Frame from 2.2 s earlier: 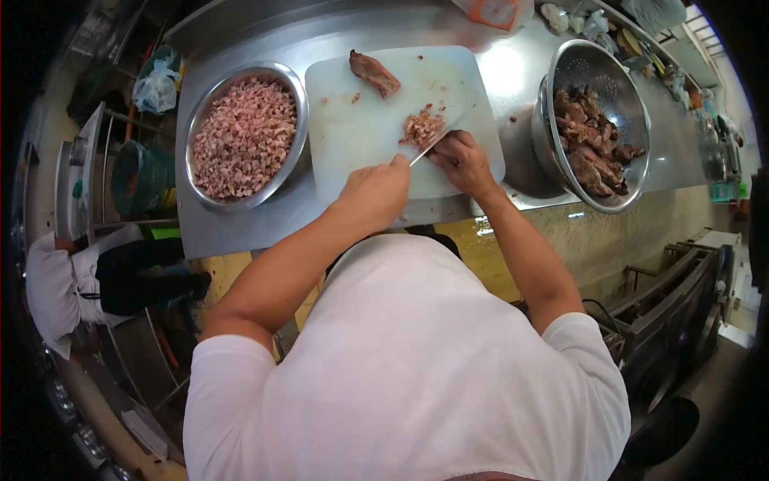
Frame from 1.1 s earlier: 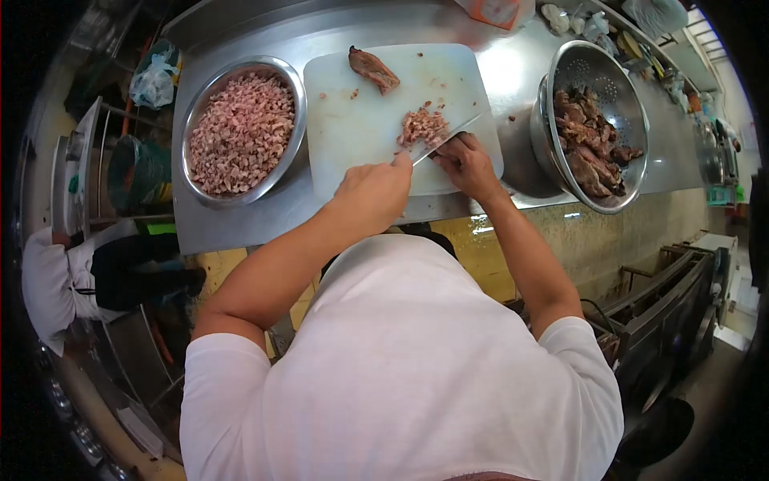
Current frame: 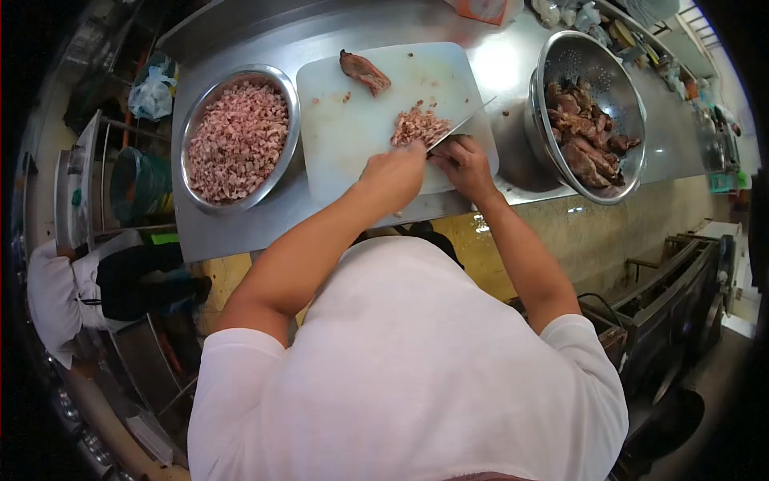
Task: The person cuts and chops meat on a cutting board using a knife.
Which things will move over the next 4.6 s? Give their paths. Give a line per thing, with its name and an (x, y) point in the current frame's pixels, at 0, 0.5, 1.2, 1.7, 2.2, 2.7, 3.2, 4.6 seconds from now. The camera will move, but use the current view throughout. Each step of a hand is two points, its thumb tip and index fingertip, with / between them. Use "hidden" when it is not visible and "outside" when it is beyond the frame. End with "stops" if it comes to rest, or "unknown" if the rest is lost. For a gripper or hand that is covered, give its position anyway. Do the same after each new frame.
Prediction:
steel cleaver with wooden handle: (454, 127) (428, 126) (445, 125) (442, 132) (446, 132) (447, 133) (447, 146) (451, 160)
left hand: (407, 168)/(410, 157) (389, 164)/(383, 155) (396, 166)/(399, 155) (389, 181)/(393, 170) (396, 174)/(400, 162) (396, 181)/(400, 168) (396, 188)/(398, 179) (411, 199)/(400, 191)
right hand: (435, 157)/(439, 147) (436, 159)/(435, 147) (435, 152)/(435, 145) (437, 157)/(439, 151) (440, 156)/(442, 147) (442, 157)/(444, 151) (449, 163)/(450, 154) (463, 171)/(464, 165)

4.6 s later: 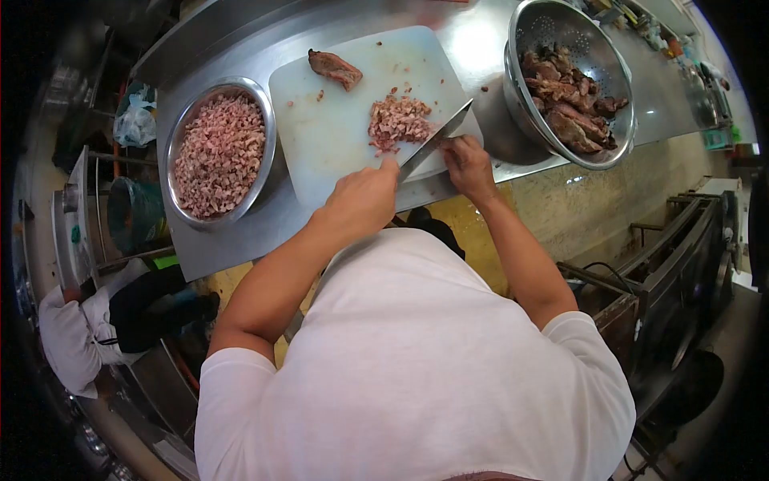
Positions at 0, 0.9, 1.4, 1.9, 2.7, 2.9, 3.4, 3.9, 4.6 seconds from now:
steel cleaver with wooden handle: (430, 143) (336, 151) (398, 135) (157, 201) (156, 213) (154, 221) (164, 214) (267, 137) (390, 112)
small batch of chopped meat: (399, 123) (395, 127) (394, 112) (191, 153) hidden hidden hidden hidden hidden
long piece of cooked meat: (335, 69) (335, 69) (335, 69) (335, 69) (335, 69) (335, 69) (336, 73) (383, 100) (379, 99)
left hand: (393, 188)/(382, 181) (332, 188)/(333, 190) (402, 174)/(396, 181) (182, 233)/(186, 231) (179, 240)/(183, 238) (178, 245)/(182, 244) (187, 247)/(191, 245) (263, 189)/(271, 183) (354, 170)/(354, 164)
right hand: (447, 152)/(446, 147) (392, 148)/(394, 95) (388, 121)/(393, 96) (190, 141)/(186, 134) (336, 116)/(329, 113) (273, 124)/(271, 119) (324, 77)/(323, 53) (397, 96)/(406, 98) (413, 102)/(412, 96)

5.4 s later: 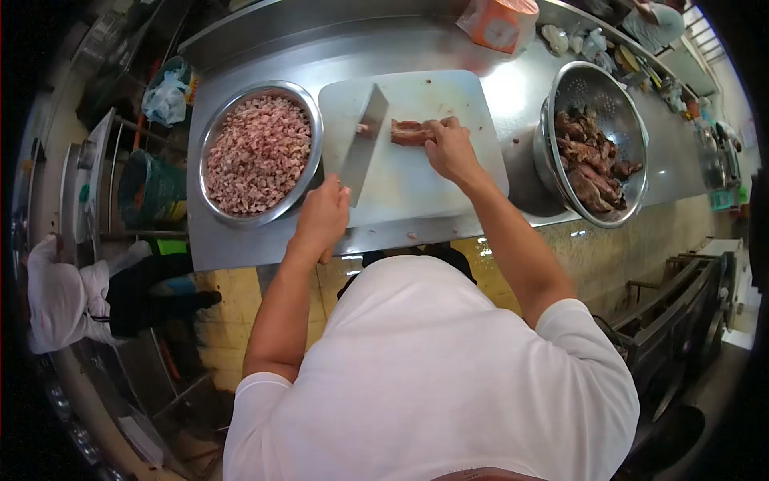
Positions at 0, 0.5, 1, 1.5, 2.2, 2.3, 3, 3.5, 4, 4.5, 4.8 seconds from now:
steel cleaver with wooden handle: (362, 150) (383, 164) (396, 155) (402, 148) (422, 124) (420, 131) (406, 155) (424, 141) (381, 134) (363, 149) (395, 158)
long piece of cooked meat: (415, 133) (411, 153) (412, 154) (412, 154) (414, 144) (415, 143) (415, 140) (414, 140) (413, 142) (411, 141) (441, 155)
left hand: (343, 189)/(335, 191) (357, 208)/(348, 206) (366, 197)/(356, 198) (371, 196)/(364, 195) (391, 167)/(387, 162) (385, 180)/(380, 175) (377, 199)/(365, 199) (396, 180)/(386, 179) (364, 166)/(355, 174) (348, 188)/(341, 195) (372, 196)/(363, 194)
right hand: (433, 146)/(427, 129) (429, 153)/(420, 140) (427, 151)/(423, 138) (426, 152)/(422, 139) (426, 153)/(426, 142) (428, 153)/(429, 142) (430, 153)/(432, 144) (430, 151)/(433, 144) (460, 155)/(456, 151) (430, 161)/(419, 155) (445, 161)/(453, 149)

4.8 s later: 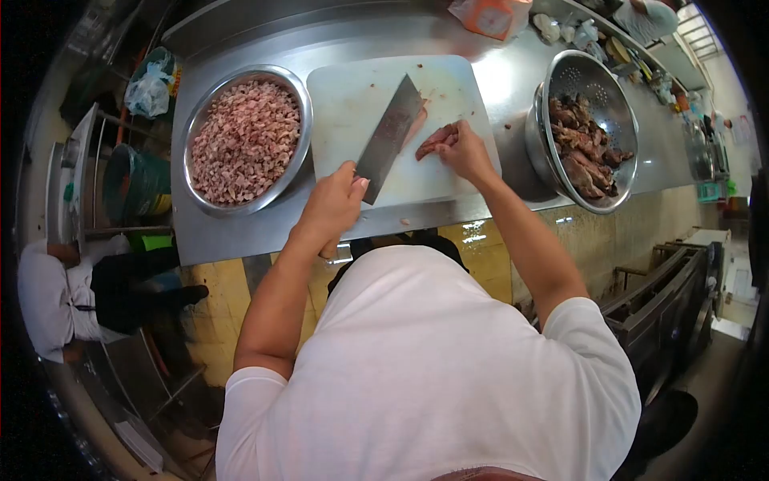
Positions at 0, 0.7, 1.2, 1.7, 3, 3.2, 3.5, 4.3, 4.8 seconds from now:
steel cleaver with wooden handle: (388, 142) (441, 126) (366, 119) (420, 141) (358, 122) (398, 137) (429, 157) (420, 123) (369, 138)
long piece of cooked meat: (433, 139) (416, 130) (402, 127) (429, 139) (407, 127) (438, 141) (434, 135) (441, 139) (413, 126)
left hand: (365, 181)/(355, 179) (406, 162)/(398, 159) (349, 155)/(336, 167) (390, 183)/(380, 181) (340, 162)/(331, 170) (372, 174)/(360, 177) (400, 186)/(388, 185) (394, 157)/(383, 157) (345, 175)/(336, 174)
right hand: (437, 145)/(445, 133) (443, 140)/(443, 135) (426, 129)/(418, 119) (459, 146)/(462, 135) (412, 144)/(406, 138) (460, 148)/(458, 144) (459, 165)/(455, 161) (459, 150)/(455, 139) (423, 122)/(417, 117)

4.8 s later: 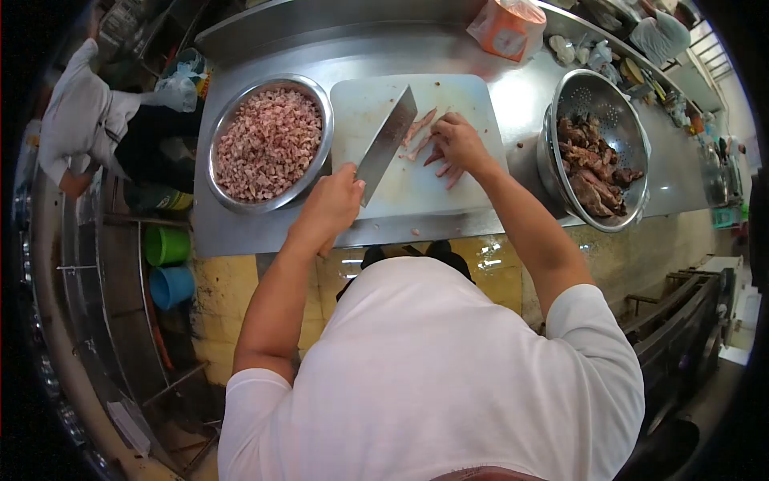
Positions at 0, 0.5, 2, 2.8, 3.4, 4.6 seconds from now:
steel cleaver with wooden handle: (384, 148) (423, 133) (446, 169) (476, 156) (381, 138) (437, 127)
long piece of cooked meat: (428, 141) (433, 146) (454, 157) (451, 149) (435, 148) (433, 149)
left hand: (359, 180)/(351, 180) (394, 180)/(387, 177) (417, 193)/(406, 193) (441, 199)/(436, 191) (367, 177)/(358, 179) (398, 172)/(398, 164)
right hand: (437, 137)/(432, 132) (438, 140)/(436, 137) (488, 177)/(489, 169) (475, 174)/(478, 164) (435, 175)/(424, 127) (437, 146)/(439, 137)

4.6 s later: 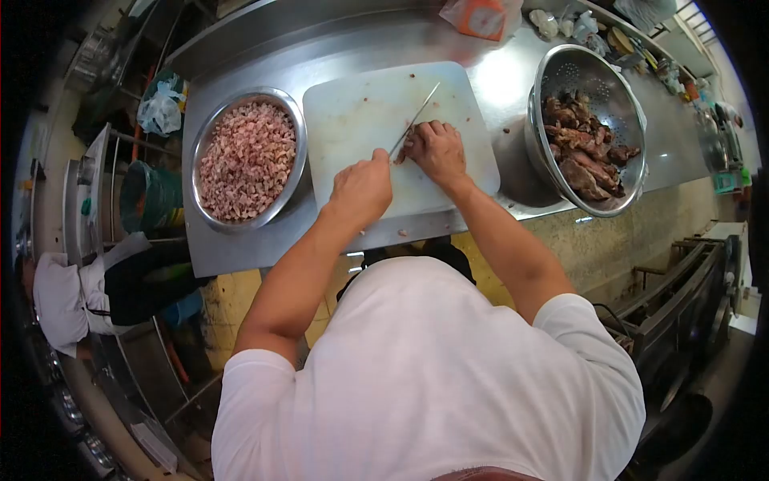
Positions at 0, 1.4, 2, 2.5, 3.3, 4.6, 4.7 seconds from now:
steel cleaver with wooden handle: (411, 125) (419, 127) (424, 130) (432, 121) (424, 135) (432, 132) (441, 119)
left hand: (375, 178)/(374, 169) (382, 177)/(380, 170) (383, 179)/(383, 167) (390, 160)/(390, 151) (378, 189)/(379, 179) (391, 181)/(391, 172) (400, 163)/(401, 153)
right hand: (416, 143)/(417, 133) (420, 146)/(423, 138) (422, 143)/(428, 132) (416, 149)/(428, 138) (435, 141)/(435, 137) (433, 145)/(437, 138) (436, 148)/(439, 138)

